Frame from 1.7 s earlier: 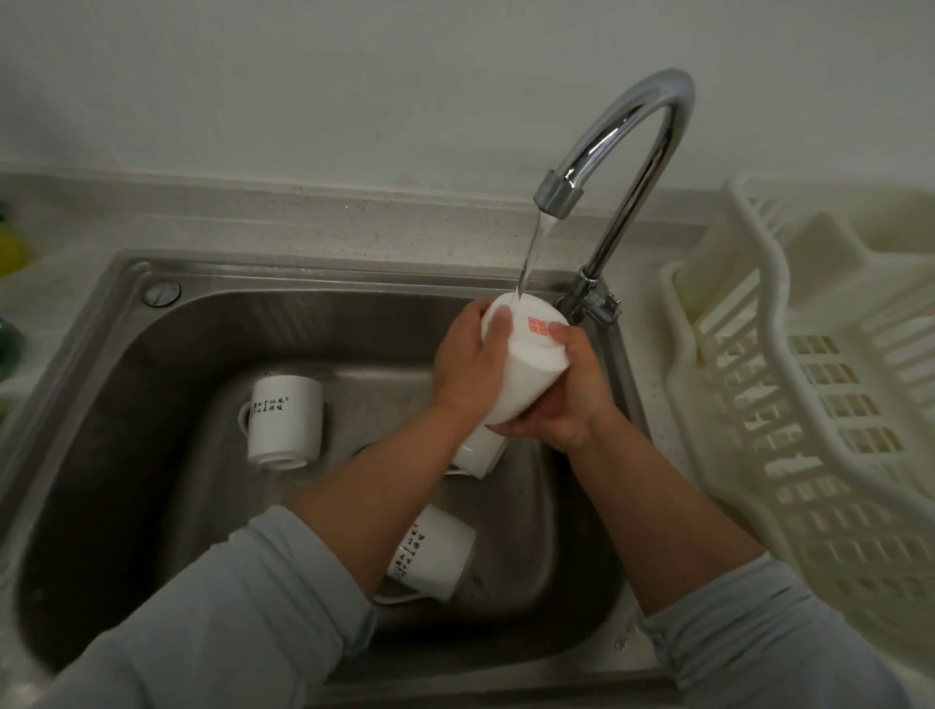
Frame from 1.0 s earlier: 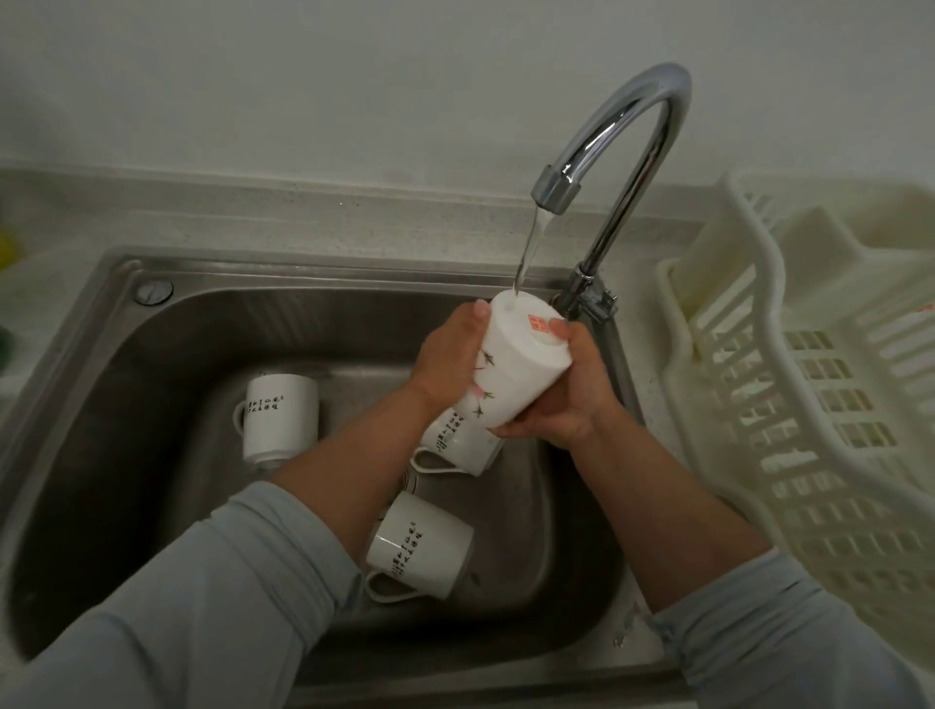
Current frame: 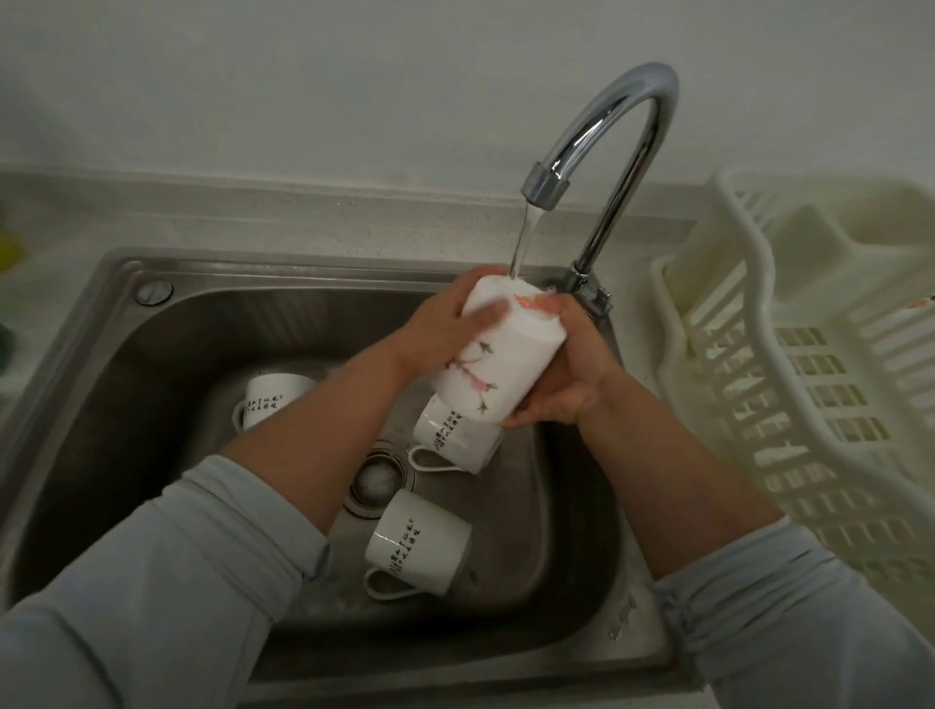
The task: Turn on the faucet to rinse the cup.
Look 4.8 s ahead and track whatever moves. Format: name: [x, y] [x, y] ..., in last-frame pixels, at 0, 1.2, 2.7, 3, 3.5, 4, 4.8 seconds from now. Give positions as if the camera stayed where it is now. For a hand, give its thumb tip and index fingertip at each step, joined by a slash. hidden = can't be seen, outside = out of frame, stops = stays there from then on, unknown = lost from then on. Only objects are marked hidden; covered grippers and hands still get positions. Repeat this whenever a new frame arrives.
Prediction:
white mug with pink flowers: [501, 351] [472, 333] [524, 357] [536, 376] [551, 369] [520, 382] [433, 427]
left hand: [524, 306]/[514, 277] [432, 285]/[447, 339] [474, 298]/[478, 317] [477, 345]/[465, 315] [481, 298]/[485, 317] [465, 320]/[466, 353] [391, 360]/[388, 393]
right hand: [520, 311]/[480, 330] [503, 270]/[498, 287] [550, 309]/[489, 330] [560, 325]/[524, 335] [535, 346]/[504, 367] [587, 319]/[579, 333] [525, 304]/[526, 328]

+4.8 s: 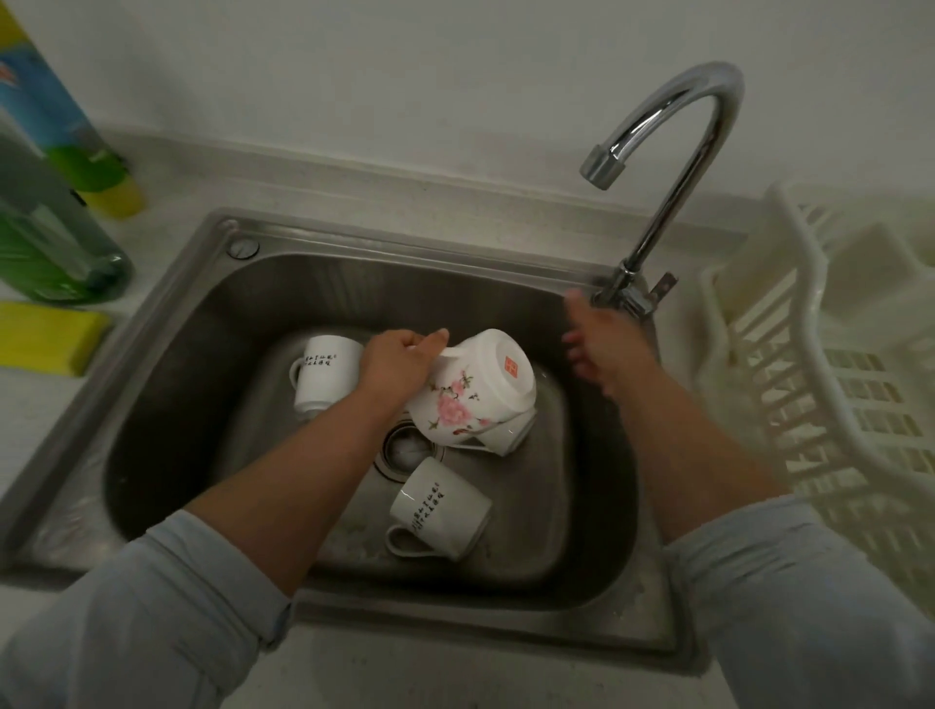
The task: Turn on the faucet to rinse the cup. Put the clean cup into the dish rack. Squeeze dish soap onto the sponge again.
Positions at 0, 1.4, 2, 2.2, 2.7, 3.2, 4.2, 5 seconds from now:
white mug with pink flowers: [473, 386] outside [909, 368] [890, 353] [930, 345] stops
yellow sponge: [50, 338] [50, 338] [50, 338] [50, 338] [50, 338] [50, 338] [93, 330] outside
left hand: [442, 326]/[434, 358] outside [904, 345]/[911, 325] [888, 336]/[910, 310] [767, 299]/[766, 301] [167, 335]/[181, 335] [38, 334]/outside outside
right hand: [572, 290]/[570, 315] outside [920, 362]/outside [915, 368]/outside [835, 240]/[844, 248] [238, 285]/[244, 288] [137, 321]/[143, 324] outside

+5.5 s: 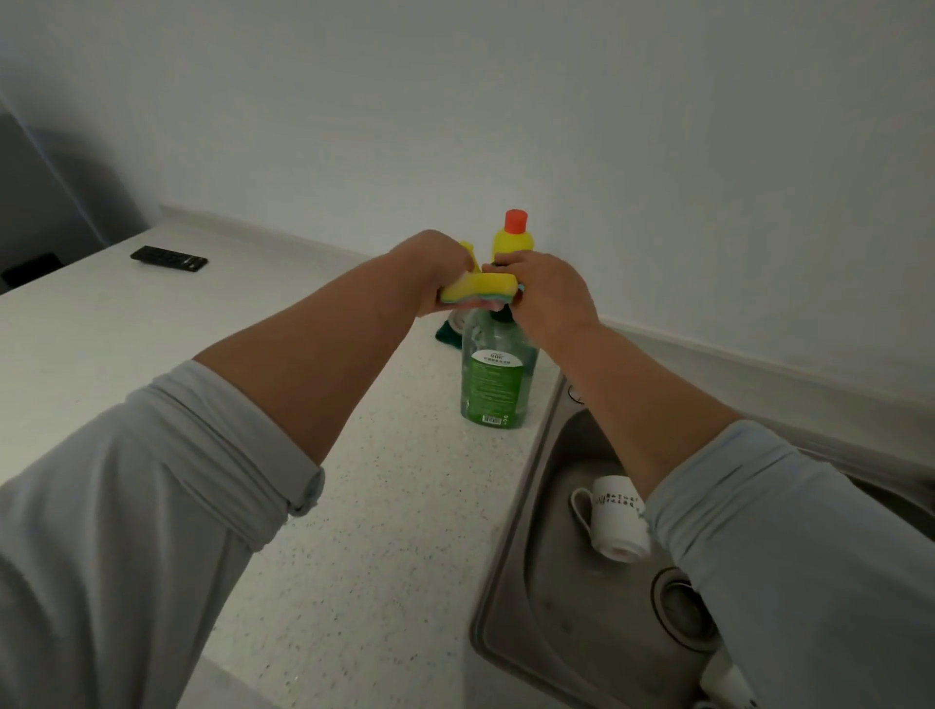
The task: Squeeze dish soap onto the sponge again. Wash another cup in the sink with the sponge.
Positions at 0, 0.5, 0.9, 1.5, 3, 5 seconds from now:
white mug with pink flowers and lettering: [725, 681] [725, 681] [725, 681] [725, 681] [754, 681] [864, 601]
yellow sponge: [478, 282] [469, 280] [521, 280] [862, 568] [829, 670] hidden
left hand: [503, 246]/[479, 290] [461, 267]/[463, 259] [509, 275]/[523, 236] [816, 548]/[799, 528] [739, 649]/[731, 651] [928, 490]/[926, 509]
right hand: [499, 288]/[484, 259] [497, 296]/[479, 260] [549, 241]/[550, 283] [861, 543]/[856, 530] [792, 658]/[794, 629] [780, 576]/[770, 556]

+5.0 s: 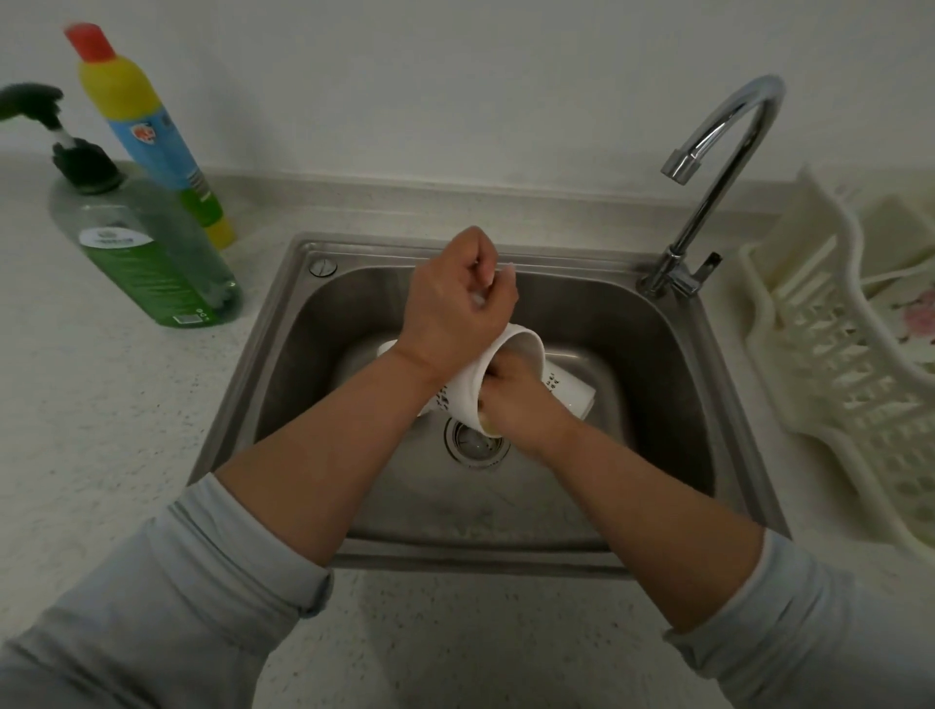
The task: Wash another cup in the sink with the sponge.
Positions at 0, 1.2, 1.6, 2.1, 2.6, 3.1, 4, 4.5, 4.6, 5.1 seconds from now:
white mug with pink flowers and lettering: [482, 377] [537, 292] [532, 309] [523, 320] [534, 315] [539, 270] [543, 268] [517, 315] [522, 319] [513, 322]
yellow sponge: hidden [543, 367] [532, 359] [542, 345] [548, 353] [557, 345] [613, 285] [592, 297] [588, 300] [568, 312]
left hand: [504, 254]/[483, 270] [511, 327]/[520, 351] [520, 343]/[498, 367] [524, 354]/[513, 379] [526, 363]/[516, 390] [543, 346]/[521, 377] [522, 366]/[521, 342] [497, 269]/[526, 308] [502, 281]/[525, 307] [490, 289]/[507, 308]
right hand: [434, 380]/[427, 365] [565, 384]/[546, 349] [517, 379]/[504, 319] [503, 373]/[494, 331] [526, 329]/[500, 313] [505, 291]/[531, 270] [522, 301]/[547, 264] [492, 369]/[482, 321] [494, 379]/[477, 347] [482, 338]/[512, 305]

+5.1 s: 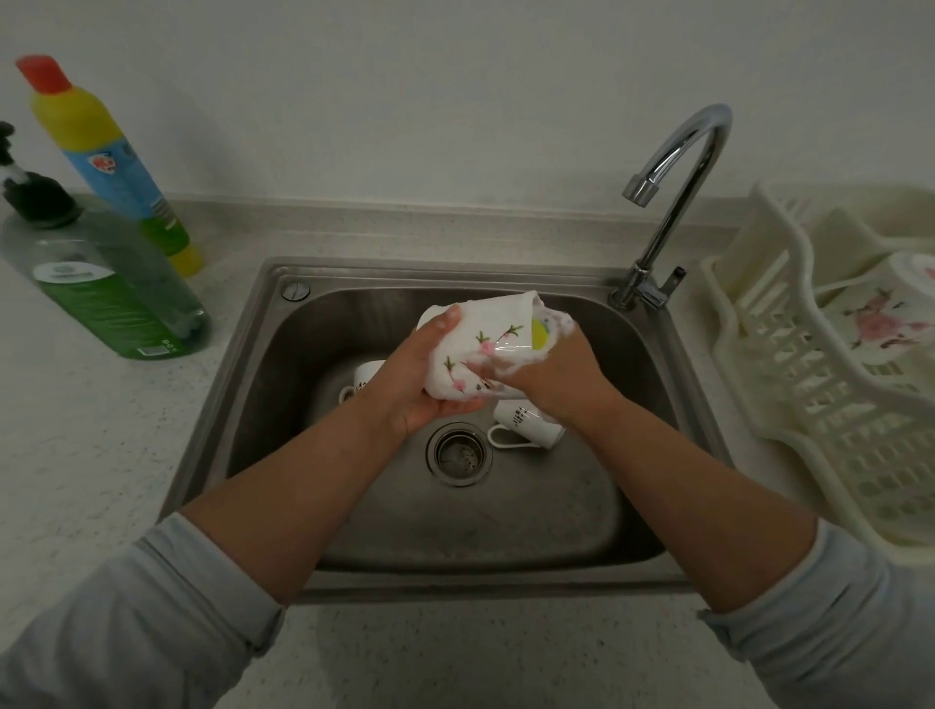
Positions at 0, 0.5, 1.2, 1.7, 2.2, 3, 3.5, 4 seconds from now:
white mug with pink flowers and lettering: [485, 346] [491, 358] [485, 357] [497, 387] [481, 367] [488, 354] [492, 382] [480, 373]
left hand: [463, 311]/[481, 329] [471, 321]/[471, 312] [461, 312]/[496, 336] [472, 344]/[497, 363] [463, 333]/[461, 326] [442, 323]/[463, 309] [482, 337]/[485, 342] [460, 349]/[445, 325]
right hand: [456, 361]/[485, 326] [468, 378]/[462, 360] [467, 410]/[475, 340] [483, 430]/[465, 389] [458, 384]/[491, 333] [479, 399]/[473, 350] [477, 419]/[465, 377] [463, 374]/[462, 341]

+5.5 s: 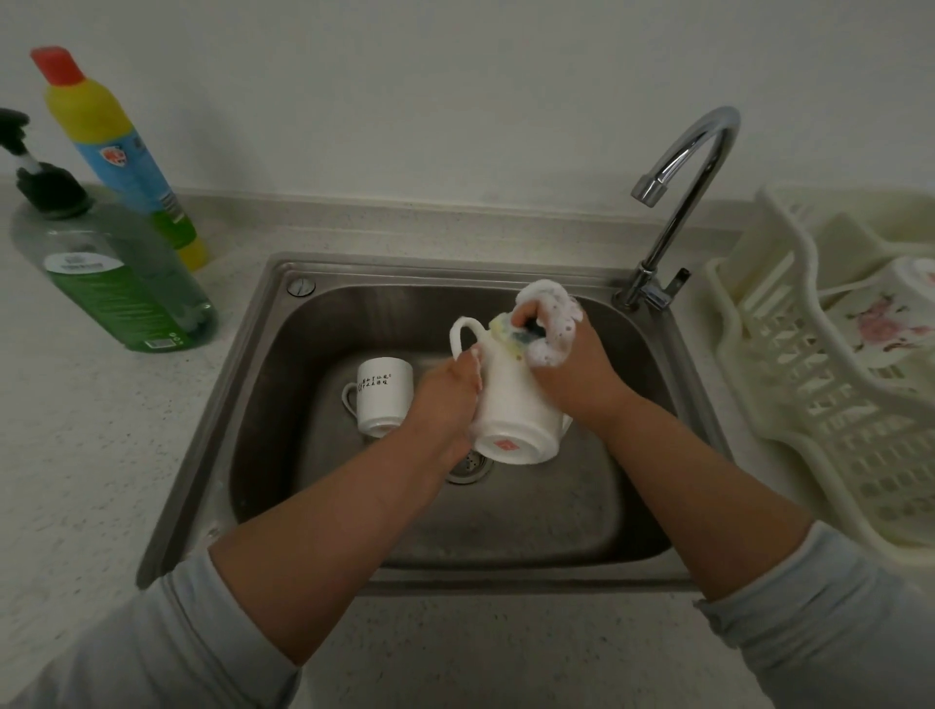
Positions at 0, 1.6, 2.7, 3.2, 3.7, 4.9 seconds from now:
white mug with pink flowers and lettering: [516, 398] [529, 371] [551, 354] [547, 339] [533, 360] [548, 436]
yellow sponge: [514, 333] [559, 380] [617, 357] [633, 299] [606, 308] [564, 359]
left hand: [481, 353]/[498, 364] [495, 346]/[510, 354] [521, 343]/[544, 344] [522, 335]/[533, 334] [518, 338]/[542, 343] [531, 331]/[522, 354]
right hand: [528, 333]/[516, 326] [582, 341]/[591, 310] [612, 302]/[595, 336] [601, 312]/[615, 287] [566, 323]/[588, 282] [536, 389]/[546, 375]

